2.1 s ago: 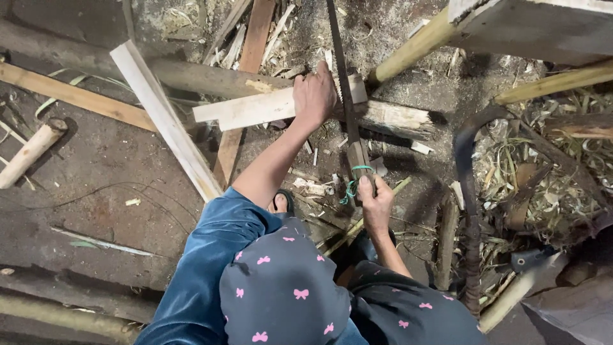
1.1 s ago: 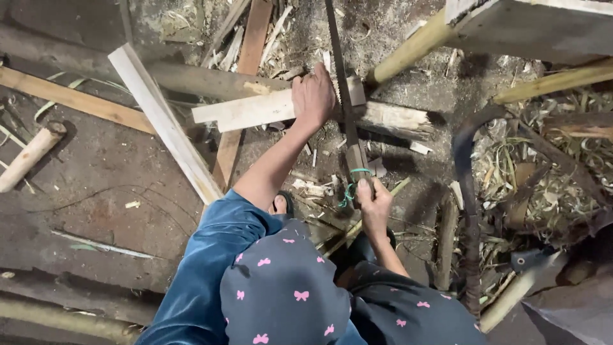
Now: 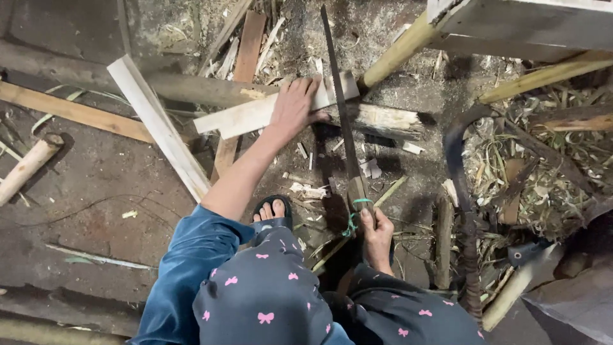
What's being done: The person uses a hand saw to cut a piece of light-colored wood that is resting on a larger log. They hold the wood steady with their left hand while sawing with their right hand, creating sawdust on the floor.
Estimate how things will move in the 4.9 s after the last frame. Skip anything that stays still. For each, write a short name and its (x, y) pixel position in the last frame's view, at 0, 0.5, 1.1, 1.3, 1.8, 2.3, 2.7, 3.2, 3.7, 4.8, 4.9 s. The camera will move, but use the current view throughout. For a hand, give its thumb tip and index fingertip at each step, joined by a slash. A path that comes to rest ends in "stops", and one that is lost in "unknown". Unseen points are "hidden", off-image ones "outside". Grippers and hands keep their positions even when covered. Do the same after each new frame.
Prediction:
hand saw with wooden handle and green string: (347, 134) (353, 122) (346, 107) (342, 104) (342, 112) (348, 114) (341, 100) (358, 136) (341, 99) stops
left hand: (324, 120)/(319, 81) (327, 98)/(319, 82) (324, 90)/(317, 85) (324, 90)/(316, 85) (320, 82)/(316, 86) stops
right hand: (364, 211)/(362, 225) (366, 197)/(363, 212) (363, 178)/(358, 194) (360, 176)/(356, 192) (358, 189)/(357, 204) (365, 189)/(362, 204) (355, 171)/(352, 186) (372, 214)/(372, 225) (358, 170)/(355, 187) stops

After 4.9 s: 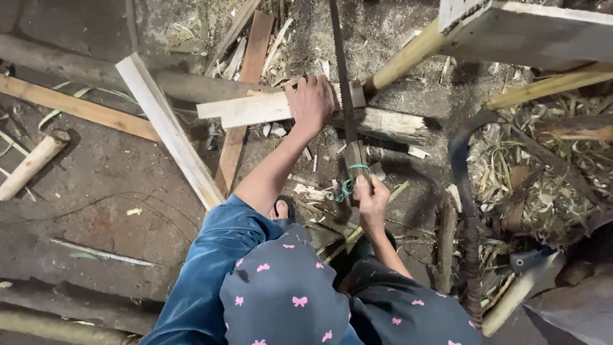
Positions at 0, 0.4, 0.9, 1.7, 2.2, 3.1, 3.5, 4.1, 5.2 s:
hand saw with wooden handle and green string: (347, 103) (346, 101) (353, 160) (368, 153) (367, 147) (361, 154) (359, 152) (356, 145) (356, 139)
light-colored wood piece with stepped end: (281, 105) (280, 106) (277, 104) (284, 112) (283, 107) (296, 117) stops
left hand: (325, 87)/(323, 90) (326, 86)/(322, 88) (324, 84)/(321, 87) (318, 96)/(317, 105) (322, 104)/(319, 102) (324, 92)/(324, 94) (321, 99)/(320, 90) (322, 92)/(319, 83) (322, 93)/(323, 92)
right hand: (361, 174)/(358, 191) (358, 174)/(355, 190) (372, 233)/(372, 241) (391, 232)/(396, 249) (392, 231)/(390, 245) (376, 247)/(377, 229) (381, 235)/(380, 235) (376, 223)/(380, 223) (380, 221)/(379, 226)

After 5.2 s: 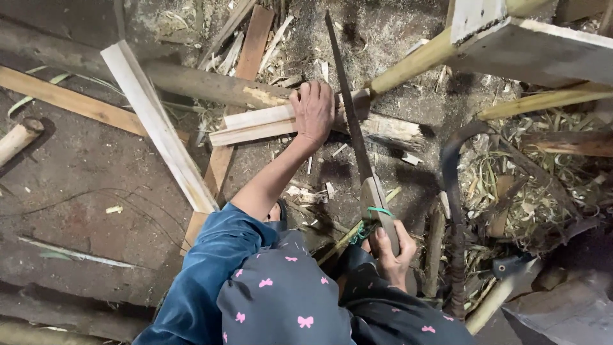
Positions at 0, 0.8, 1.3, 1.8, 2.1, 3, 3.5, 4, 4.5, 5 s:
hand saw with wooden handle and green string: (359, 146) (359, 148) (354, 146) (357, 155) (355, 157) (355, 131) (358, 166) (356, 144) (356, 123) (357, 168)
right hand: (381, 230)/(379, 235) (373, 229)/(374, 233) (369, 226)/(365, 231) (366, 227)/(368, 226) (368, 229)/(364, 230) (367, 221)/(366, 220) (367, 242)/(369, 236) (367, 225)/(371, 216) (365, 218)/(366, 210) (367, 231)/(373, 221)

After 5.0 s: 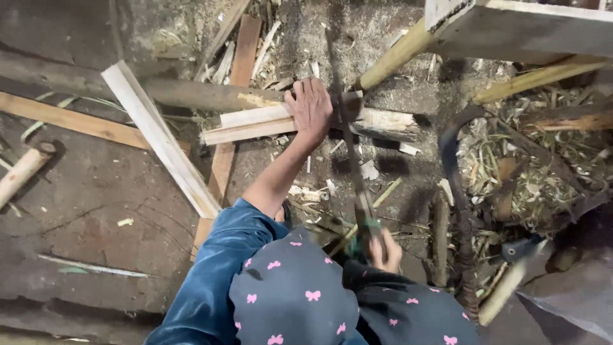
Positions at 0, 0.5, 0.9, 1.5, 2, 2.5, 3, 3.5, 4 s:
hand saw with wooden handle and green string: (353, 160) (356, 149) (356, 151) (359, 153) (359, 158) (365, 158) (376, 183) (378, 184) (384, 169)
light-colored wood piece with stepped end: (284, 119) (285, 116) (287, 118) (286, 115) (283, 112) (285, 119) (294, 132) (294, 129) (298, 127)
left hand: (321, 89)/(317, 91) (321, 88)/(319, 89) (319, 84)/(316, 83) (318, 90)/(314, 79) (319, 81)/(316, 86) (318, 107)/(325, 88) (327, 115)/(324, 111) (332, 109)/(323, 117) (316, 116)/(316, 104)
right hand: (368, 220)/(374, 210) (373, 219)/(380, 209) (373, 232)/(380, 220) (377, 236)/(377, 229) (374, 228)/(379, 228) (394, 231)/(392, 235) (412, 265)/(411, 265) (417, 264)/(409, 271) (423, 262)/(418, 257)

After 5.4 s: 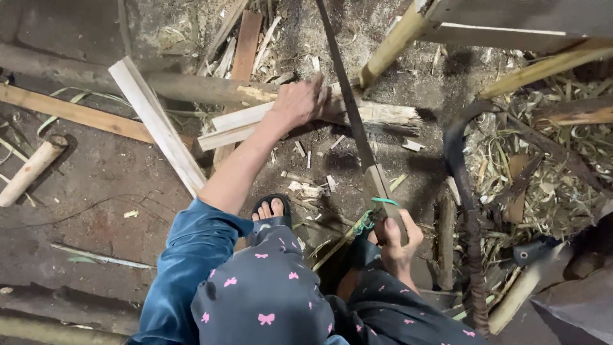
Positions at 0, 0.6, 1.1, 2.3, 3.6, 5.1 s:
hand saw with wooden handle and green string: (359, 132) (348, 128) (343, 126) (351, 150) (365, 164) (367, 117)
left hand: (326, 98)/(316, 94) (318, 83)/(313, 82) (317, 88)/(314, 94) (317, 84)/(312, 87) (309, 86)/(312, 78) (314, 82)/(312, 80)
right hand: (390, 218)/(382, 224) (376, 208)/(368, 214) (374, 206)/(368, 214) (373, 208)/(371, 214) (397, 232)/(398, 229) (427, 200)/(417, 175)

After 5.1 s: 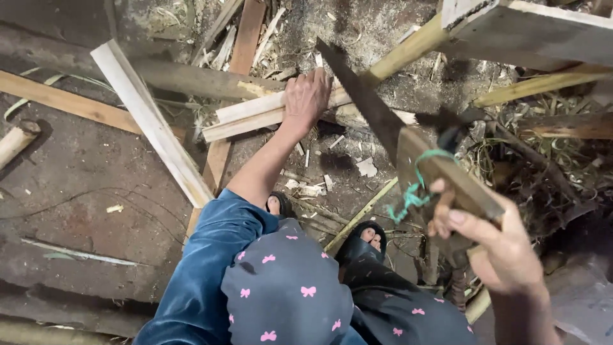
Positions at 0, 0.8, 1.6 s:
hand saw with wooden handle and green string: (388, 129) (358, 131) (354, 131)
right hand: (445, 215)/(433, 189) (386, 213)/(382, 224) (381, 210)/(379, 222)

